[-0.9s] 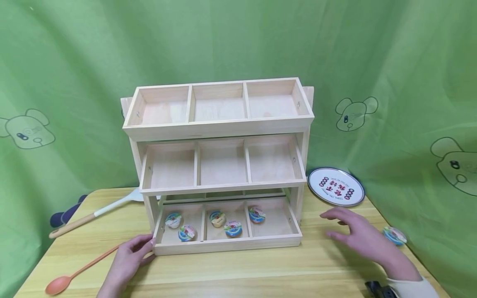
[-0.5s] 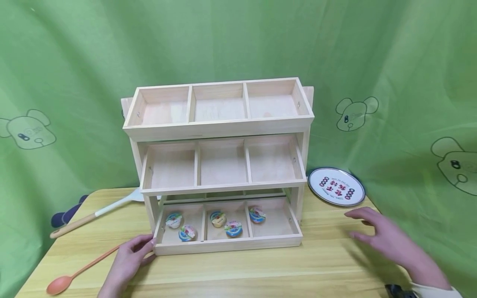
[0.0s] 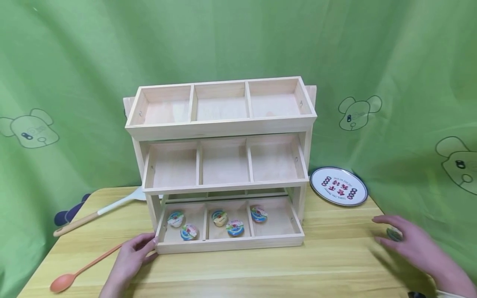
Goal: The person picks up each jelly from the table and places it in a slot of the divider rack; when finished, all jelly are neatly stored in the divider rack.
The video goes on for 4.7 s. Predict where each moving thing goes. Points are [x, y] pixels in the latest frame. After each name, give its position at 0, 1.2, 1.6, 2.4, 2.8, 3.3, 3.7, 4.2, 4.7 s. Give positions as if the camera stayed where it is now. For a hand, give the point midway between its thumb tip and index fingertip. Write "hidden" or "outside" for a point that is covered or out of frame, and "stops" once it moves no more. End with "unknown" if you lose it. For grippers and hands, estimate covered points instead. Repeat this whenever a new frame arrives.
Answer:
colorful jelly cup: [394, 235] [390, 236] [382, 236] [358, 232] [349, 232] [341, 232] [332, 230] [312, 227] [294, 227]
right hand: [383, 228] [392, 232] [382, 232] [358, 228] [349, 229] [342, 230] [332, 227] [316, 224] [298, 224]

